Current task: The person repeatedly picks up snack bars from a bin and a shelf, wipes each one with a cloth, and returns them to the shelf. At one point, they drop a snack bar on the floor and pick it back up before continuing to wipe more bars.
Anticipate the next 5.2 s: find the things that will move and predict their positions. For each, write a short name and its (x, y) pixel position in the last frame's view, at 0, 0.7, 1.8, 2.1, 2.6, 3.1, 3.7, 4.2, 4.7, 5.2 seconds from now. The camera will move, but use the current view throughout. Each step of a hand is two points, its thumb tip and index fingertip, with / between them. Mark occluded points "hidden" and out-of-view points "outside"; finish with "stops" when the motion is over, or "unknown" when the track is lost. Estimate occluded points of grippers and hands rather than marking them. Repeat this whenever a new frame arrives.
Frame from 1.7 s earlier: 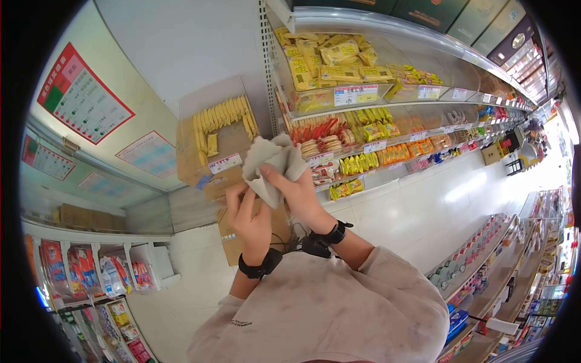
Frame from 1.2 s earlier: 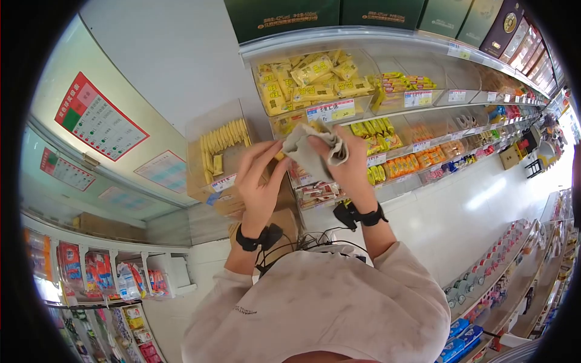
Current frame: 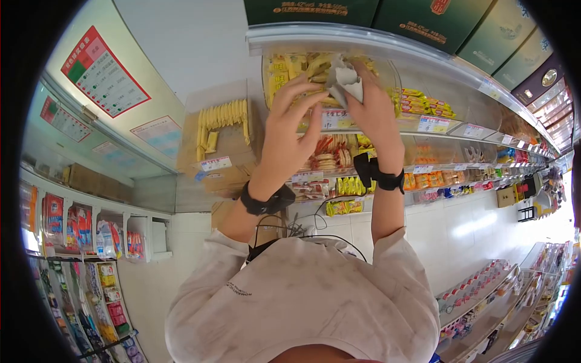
grey cleaning cloth: (345, 82) (319, 156) (240, 173) (239, 188) (256, 170) (251, 177) (274, 168) (270, 174) (280, 172) (273, 171)
yellow snack bar: hidden hidden (219, 153) (215, 168) (216, 178) (227, 165) (228, 180) (241, 175) (251, 172) (251, 183)
left hand: (317, 107)/(325, 95) (212, 137)/(210, 137) (223, 176)/(217, 155) (218, 178)/(212, 166) (205, 174)/(213, 166) (222, 173)/(231, 166) (217, 173)/(221, 162) (244, 180)/(241, 167) (249, 182)/(240, 166) (255, 188)/(250, 168)
right hand: (349, 88)/(355, 63) (310, 153)/(315, 143) (235, 175)/(235, 172) (243, 194)/(239, 179) (252, 168)/(255, 164) (244, 182)/(245, 178) (274, 159)/(270, 159) (258, 174)/(259, 162) (266, 168)/(267, 158) (267, 166)/(262, 160)

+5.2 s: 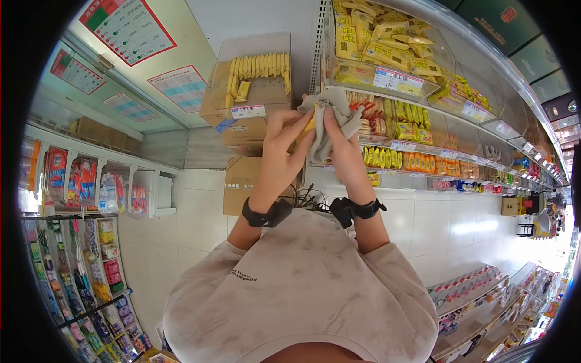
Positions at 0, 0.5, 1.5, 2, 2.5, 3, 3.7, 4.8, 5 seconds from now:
grey cleaning cloth: (332, 118) (331, 124) (311, 127) (320, 146) (364, 122) (388, 125) (425, 56) (431, 68) (406, 63)
yellow snack bar: (307, 126) (306, 114) (294, 108) (303, 116) (347, 104) (377, 95) hidden hidden hidden
left hand: (309, 133)/(309, 110) (299, 126)/(295, 108) (289, 119)/(286, 107) (284, 108)/(289, 100) (325, 118)/(325, 104) (355, 114)/(356, 101) (403, 72)/(403, 53) (393, 82)/(389, 56) (387, 88)/(386, 62)
right hand: (329, 111)/(319, 106) (329, 111)/(327, 100) (308, 136)/(313, 116) (324, 158)/(318, 136) (369, 112)/(350, 102) (373, 120)/(373, 111) (420, 69)/(429, 49) (430, 72)/(437, 58) (412, 71)/(414, 48)

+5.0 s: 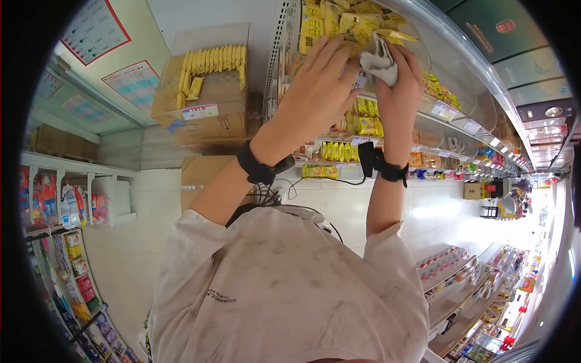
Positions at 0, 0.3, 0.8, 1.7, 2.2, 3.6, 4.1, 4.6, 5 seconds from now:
grey cleaning cloth: (379, 62) (388, 50) (396, 66) (419, 90) (372, 144) (271, 126) (262, 134) (264, 129) (290, 111)
yellow snack bar: (195, 88) (195, 88) (195, 88) (195, 88) hidden (221, 109) (222, 103) (228, 110) (239, 114)
left hand: (356, 90)/(357, 61) (340, 79)/(342, 58) (201, 50)/(206, 46) (191, 84)/(188, 86) (198, 85)/(197, 84) (206, 101)/(212, 105) (211, 101)/(215, 98) (222, 102)/(223, 97) (234, 112)/(226, 89)
right hand: (384, 71)/(390, 46) (390, 52)/(402, 37) (397, 71)/(399, 50) (418, 78)/(426, 71) (379, 133)/(377, 122) (260, 115)/(261, 110) (251, 125)/(253, 117) (249, 128)/(251, 116) (279, 109)/(278, 100)

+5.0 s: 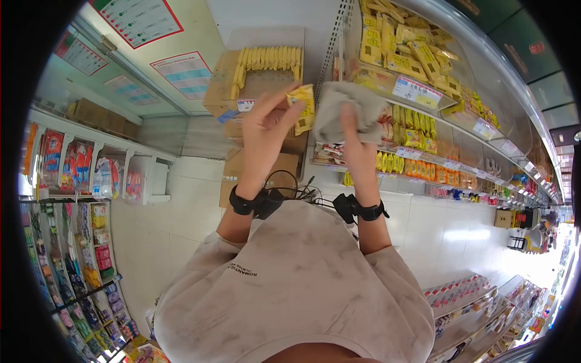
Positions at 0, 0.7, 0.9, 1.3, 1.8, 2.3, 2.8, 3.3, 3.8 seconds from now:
grey cleaning cloth: (349, 113) (350, 114) (352, 114) (348, 116) (336, 112) (329, 112) (307, 132) (275, 148) (257, 167)
yellow snack bar: (302, 108) (319, 119) (321, 111) (318, 105) (320, 97) (310, 101) (289, 102) (253, 135) (227, 145)
left hand: (298, 106)/(291, 84) (319, 129)/(324, 100) (322, 124)/(320, 103) (313, 116)/(311, 99) (315, 125)/(317, 97) (303, 125)/(306, 100) (287, 111)/(289, 99) (243, 133)/(251, 121) (206, 143)/(217, 131)
right hand: (340, 109)/(338, 101) (348, 104)/(336, 97) (347, 107)/(342, 94) (344, 107)/(344, 95) (326, 110)/(322, 101) (323, 109)/(328, 97) (300, 134)/(308, 99) (280, 160)/(266, 132) (251, 173)/(254, 145)

